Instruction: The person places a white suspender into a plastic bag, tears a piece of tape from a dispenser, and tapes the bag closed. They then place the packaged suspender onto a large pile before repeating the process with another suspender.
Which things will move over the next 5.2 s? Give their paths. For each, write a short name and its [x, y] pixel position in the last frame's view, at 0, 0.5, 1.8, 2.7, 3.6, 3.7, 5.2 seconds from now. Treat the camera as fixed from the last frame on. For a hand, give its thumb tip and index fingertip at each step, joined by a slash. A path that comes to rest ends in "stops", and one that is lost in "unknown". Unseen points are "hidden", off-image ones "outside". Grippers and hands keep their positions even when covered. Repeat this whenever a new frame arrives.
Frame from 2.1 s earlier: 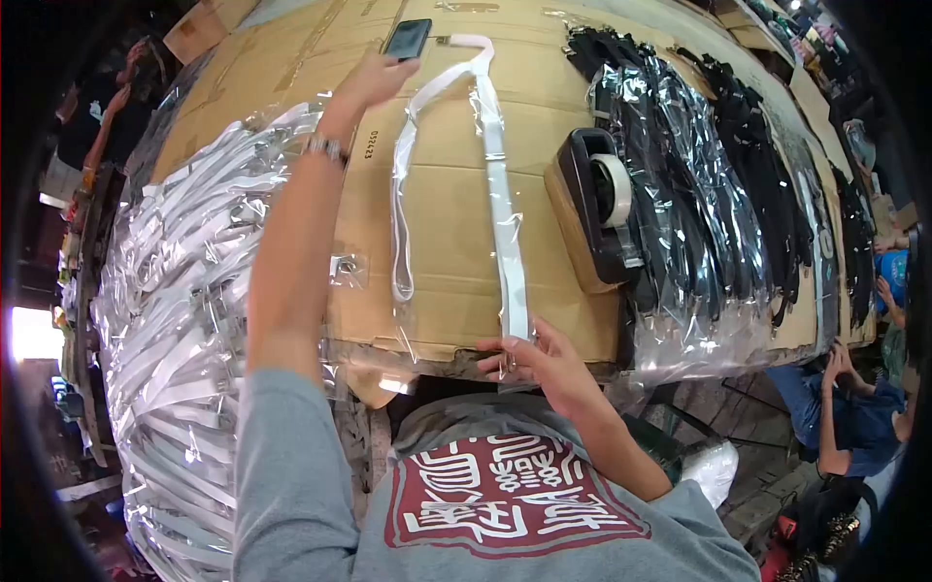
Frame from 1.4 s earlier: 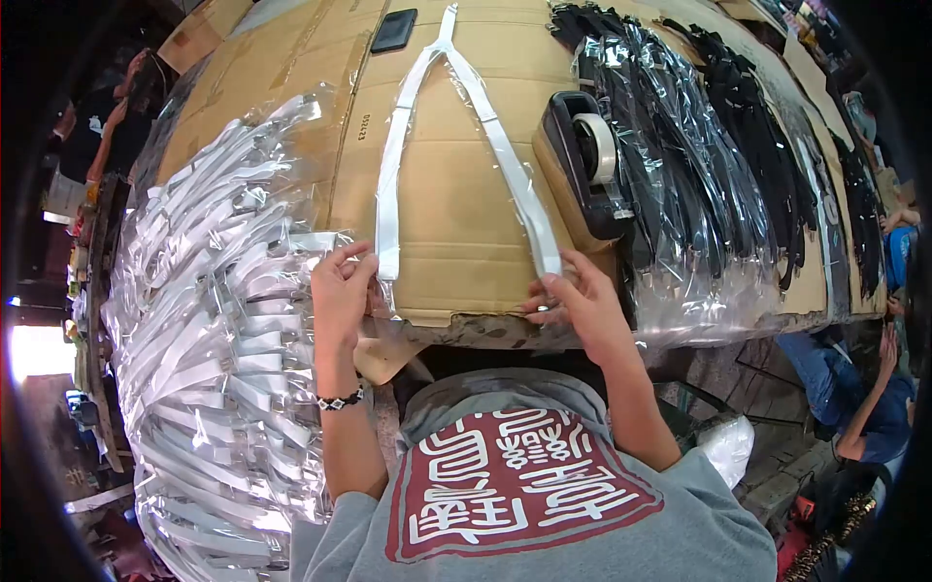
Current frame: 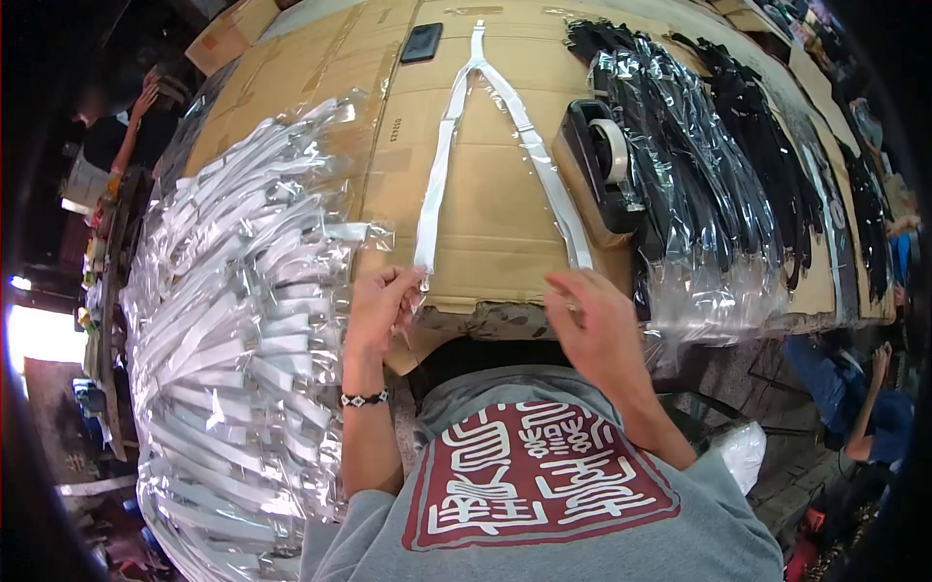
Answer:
left hand: [419, 269]/[415, 285] [437, 305]/[437, 310] [418, 297]/[431, 320] [434, 244]/[442, 256] [460, 250]/[466, 254] [464, 250]/[469, 253] [478, 251]/[486, 249]
right hand: [552, 297]/[555, 276] [450, 266]/[441, 235] [458, 327]/[453, 311] [461, 236]/[462, 238] [483, 319]/[476, 290] [485, 321]/[480, 299] [500, 298]/[497, 320]

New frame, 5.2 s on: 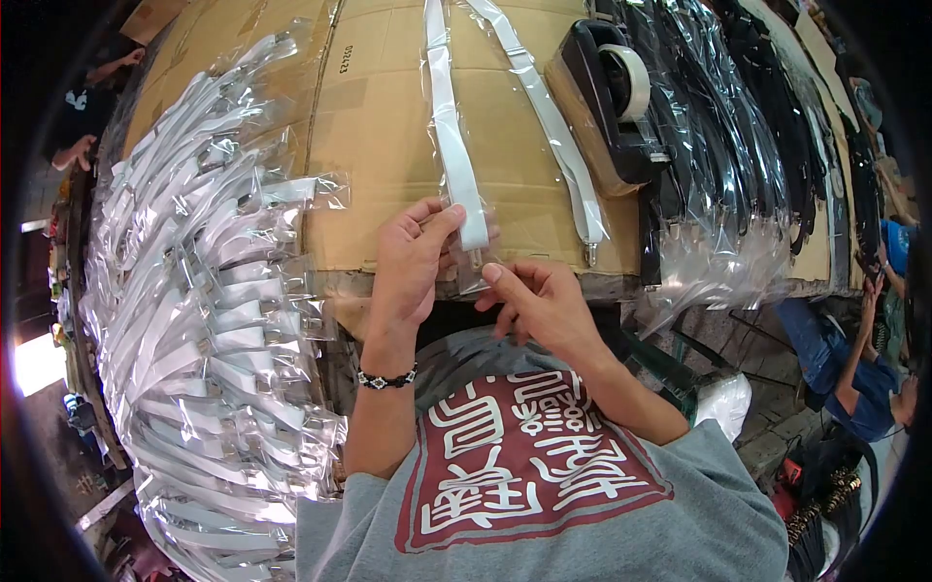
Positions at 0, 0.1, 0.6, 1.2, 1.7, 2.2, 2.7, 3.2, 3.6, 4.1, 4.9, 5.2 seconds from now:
white suspender in clear plastic sleeves: [542, 99] [541, 99] [544, 99] [544, 101] [544, 83] [548, 90] [549, 88] [546, 88] [545, 86] [549, 96] [516, 83] [520, 84]
piece of clear tape: hidden hidden hidden hidden hidden [647, 121] [661, 146] [660, 160] [659, 160] [655, 168] [464, 184] [488, 160]
right hand: [491, 268]/[485, 292] [505, 260]/[501, 280] [475, 191]/[486, 208] [471, 192]/[479, 205] [646, 180]/[639, 184] [657, 131]/[652, 140] [678, 154]/[668, 148] [677, 172]/[667, 172] [671, 169]/[665, 178] [652, 173]/[654, 179] [469, 186]/[467, 190] [502, 170]/[498, 169]

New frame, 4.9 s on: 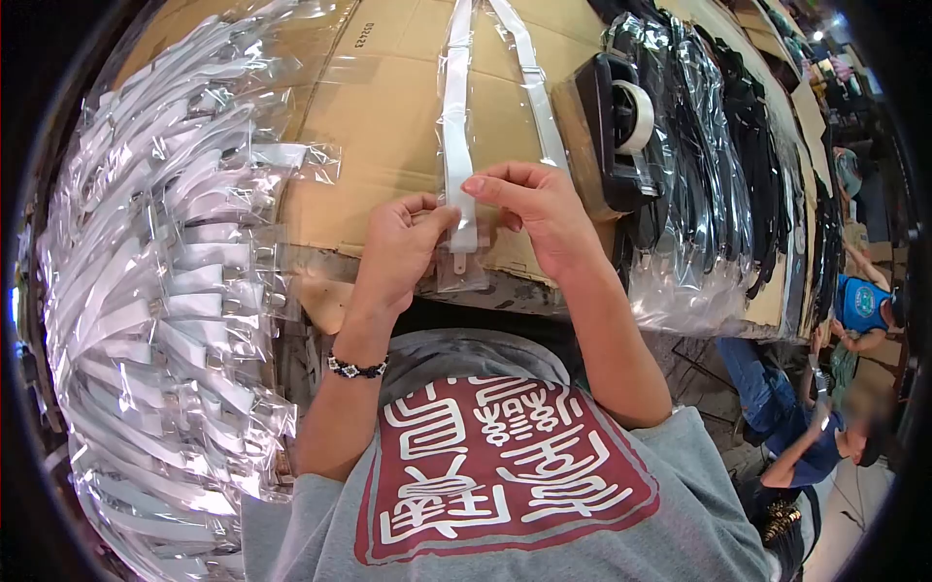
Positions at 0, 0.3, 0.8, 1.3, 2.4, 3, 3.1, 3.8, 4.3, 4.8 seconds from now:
white suspender in clear plastic sleeves: [539, 96] [539, 98] [541, 112] [538, 112] [539, 111] [539, 110] [539, 110] [544, 113] [550, 114] [559, 119]
piece of clear tape: [467, 180] [498, 162] [478, 178] [459, 186] [463, 191] hidden hidden hidden hidden hidden
left hand: [451, 209]/[453, 211] [453, 208]/[456, 210] [453, 205]/[454, 209] [453, 206]/[456, 209] [454, 206]/[459, 210] [455, 206]/[458, 213] [454, 207]/[457, 212] [442, 206]/[450, 209] [371, 188]/[378, 193] [376, 194]/[363, 187]
right hand: [474, 183]/[469, 187] [511, 174]/[503, 173] [492, 188]/[486, 186] [469, 187]/[466, 187] [469, 199]/[484, 169] [467, 172]/[483, 149] [465, 172]/[481, 148] [466, 203]/[491, 161] [576, 291]/[573, 288] [588, 290]/[586, 286]

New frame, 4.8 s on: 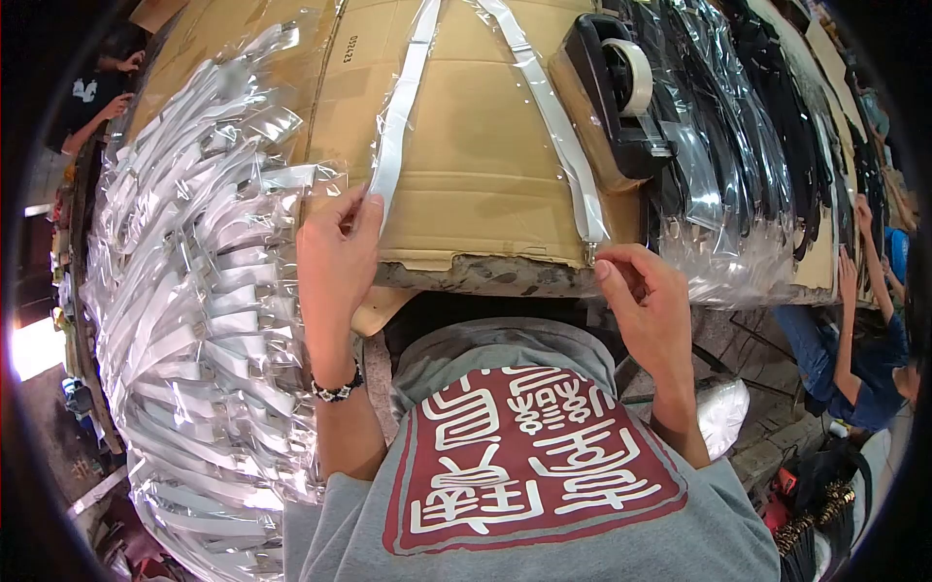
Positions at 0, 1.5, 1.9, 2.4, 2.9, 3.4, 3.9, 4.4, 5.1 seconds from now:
white suspender in clear plastic sleeves: [542, 92] [546, 94] [543, 103] [547, 115] [551, 112] [544, 112] stops
left hand: [376, 201]/[367, 195] [559, 204]/[567, 243] [567, 226]/[569, 223] [572, 230]/[568, 224] [569, 224]/[567, 224] [568, 228]/[565, 228] [566, 238]/[561, 226] [562, 247]/[558, 236] [559, 249]/[569, 246]
right hand: [604, 268]/[605, 263] [606, 291]/[616, 293] [587, 332]/[594, 290] [616, 354]/[606, 329] [602, 268]/[605, 272] [589, 242]/[598, 247] [579, 240]/[588, 243] stops

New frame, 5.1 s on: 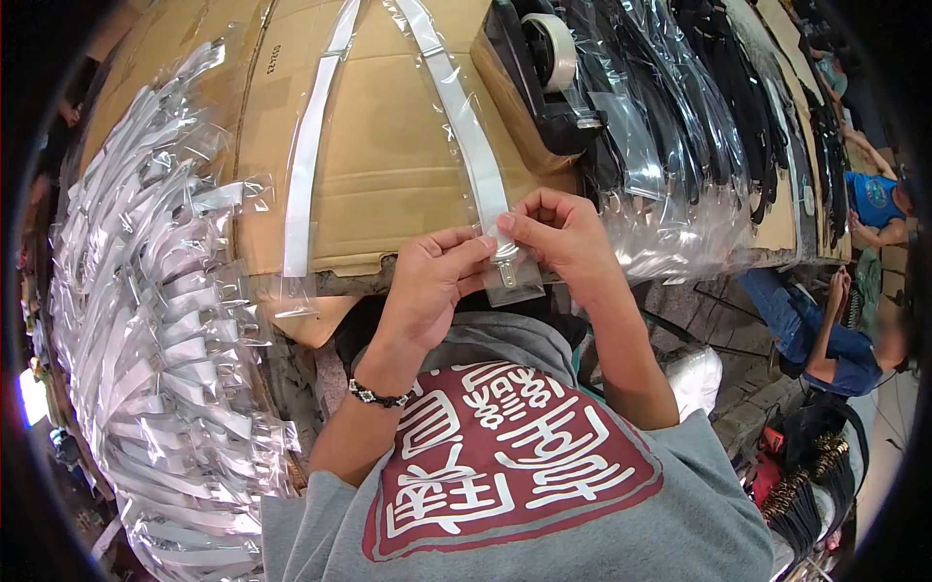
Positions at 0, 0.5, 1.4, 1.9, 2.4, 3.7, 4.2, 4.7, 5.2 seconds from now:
piece of clear tape: hidden hidden hidden [578, 88] [591, 129] [496, 205] [484, 209] [486, 212] hidden
right hand: [504, 221]/[511, 225] [505, 220]/[511, 227] [617, 125]/[618, 127] [585, 89]/[584, 100] [601, 136]/[598, 144] [513, 211]/[508, 208] [495, 205]/[491, 206] [495, 216]/[496, 205] [499, 215]/[506, 176]

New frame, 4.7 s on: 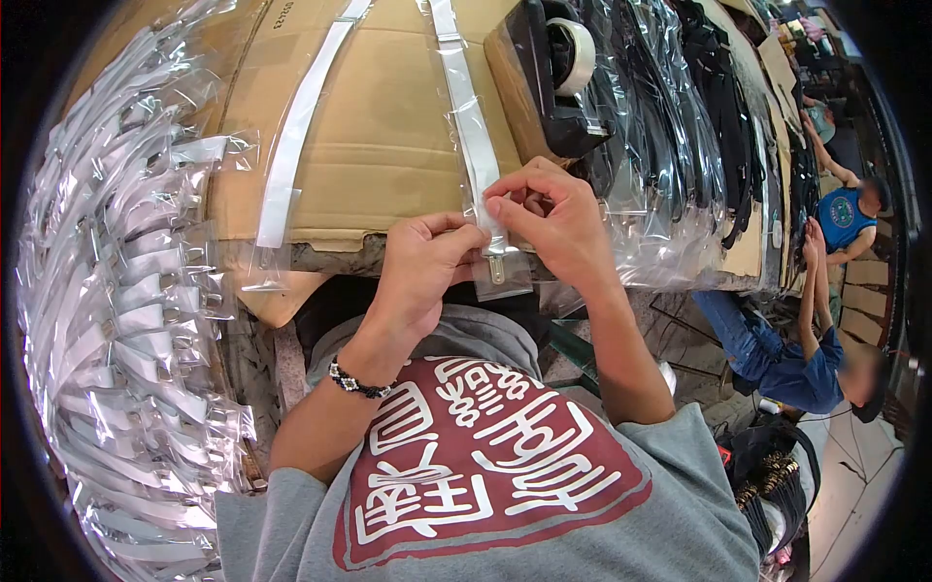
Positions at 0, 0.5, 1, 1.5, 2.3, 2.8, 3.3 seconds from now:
white suspender in clear plastic sleeves: [463, 96] [464, 96] [459, 96] [463, 92] [438, 45] [436, 45] outside
left hand: [483, 227]/[485, 227] [484, 232]/[487, 228] [483, 230]/[487, 224] [481, 231]/[485, 224] [457, 237]/[462, 234] [434, 258]/[450, 252] [436, 255]/[452, 241]
right hand: [495, 206]/[495, 196] [499, 206]/[509, 168] [487, 185]/[511, 152] [474, 175]/[495, 133] outside outside unknown

